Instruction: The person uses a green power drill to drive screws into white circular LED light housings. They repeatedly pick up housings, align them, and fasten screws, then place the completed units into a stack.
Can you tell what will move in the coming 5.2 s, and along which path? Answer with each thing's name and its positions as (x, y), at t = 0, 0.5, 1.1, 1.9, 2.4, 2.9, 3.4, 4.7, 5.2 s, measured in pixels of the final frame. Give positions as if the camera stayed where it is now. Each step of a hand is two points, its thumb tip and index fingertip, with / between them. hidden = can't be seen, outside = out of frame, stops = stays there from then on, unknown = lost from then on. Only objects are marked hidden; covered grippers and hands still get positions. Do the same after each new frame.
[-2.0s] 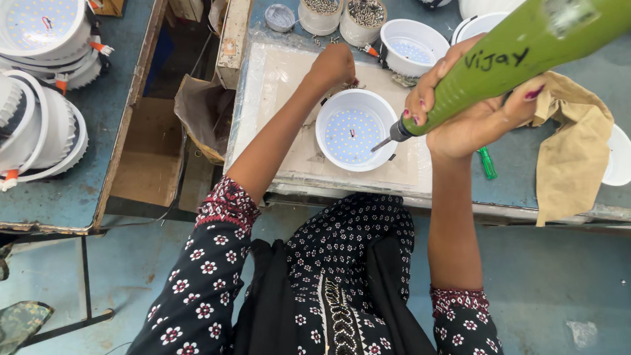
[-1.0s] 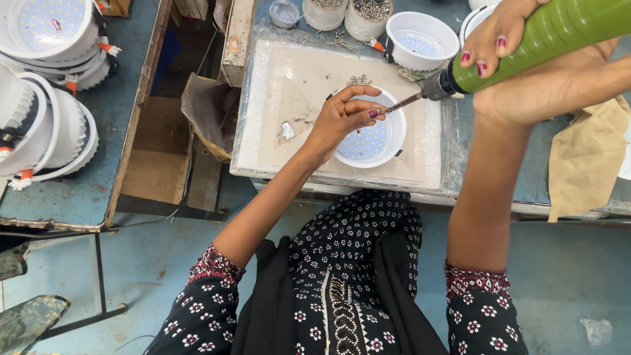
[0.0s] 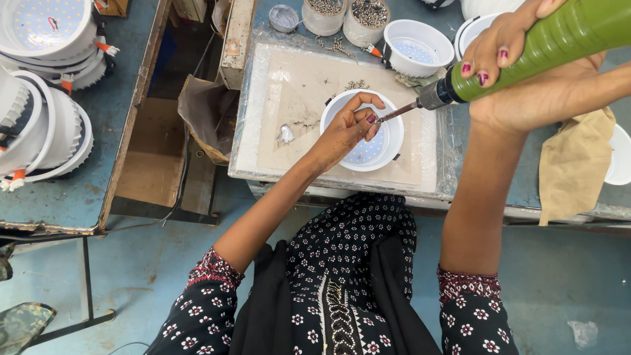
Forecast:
green electric screwdriver: (532, 47) (506, 52) (486, 51) (517, 51) (518, 49) (500, 54) (492, 54) (511, 48) (516, 48)
small metal screw: (378, 121) (386, 133) (378, 130) (379, 134) (380, 135) (387, 132) (386, 130) hidden hidden
left hand: (375, 117)/(384, 108) (331, 110)/(315, 110) (341, 121)/(332, 105) (382, 145)/(376, 139) (382, 143)/(381, 136) (339, 122)/(326, 129) (336, 121)/(326, 129) (355, 83)/(353, 76) (378, 140)/(367, 133)
right hand: outside/(535, 40) (591, 72)/(484, 54) (547, 64)/(464, 46) outside/(502, 45) (623, 80)/(493, 55) (542, 81)/(466, 57) (530, 80)/(459, 57) (546, 75)/(457, 68) (602, 82)/(490, 47)

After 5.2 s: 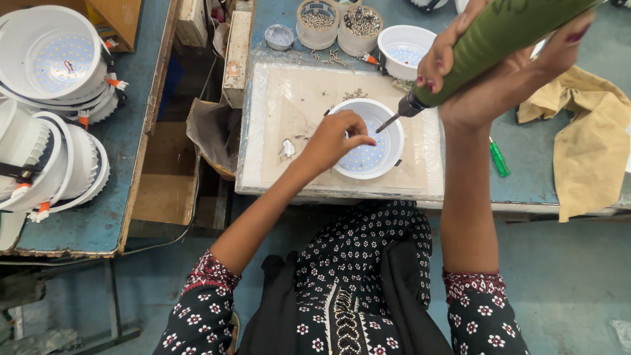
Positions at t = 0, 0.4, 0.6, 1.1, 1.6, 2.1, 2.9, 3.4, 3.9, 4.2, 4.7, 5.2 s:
green electric screwdriver: (488, 41) (473, 50) (471, 48) (465, 50) (450, 40) (404, 38) (392, 40) (477, 42) (481, 54) (476, 51) (471, 54) (458, 50)
small metal screw: hidden (371, 135) (371, 134) (368, 133) (366, 121) (353, 118) (352, 117) hidden hidden hidden hidden hidden
left hand: (372, 143)/(362, 137) (376, 147)/(367, 140) (372, 143)/(371, 139) (371, 140)/(366, 137) (356, 124)/(341, 109) (336, 122)/(325, 132) stops
right hand: (574, 66)/(464, 42) (572, 68)/(450, 50) (571, 68)/(449, 50) (568, 65)/(443, 49) (522, 42)/(428, 33) (458, 17)/(391, 30) (434, 33)/(372, 46) (438, 60)/(431, 54) (433, 65)/(438, 67) (430, 65)/(435, 66) (428, 69)/(435, 67) (411, 70)/(421, 65)

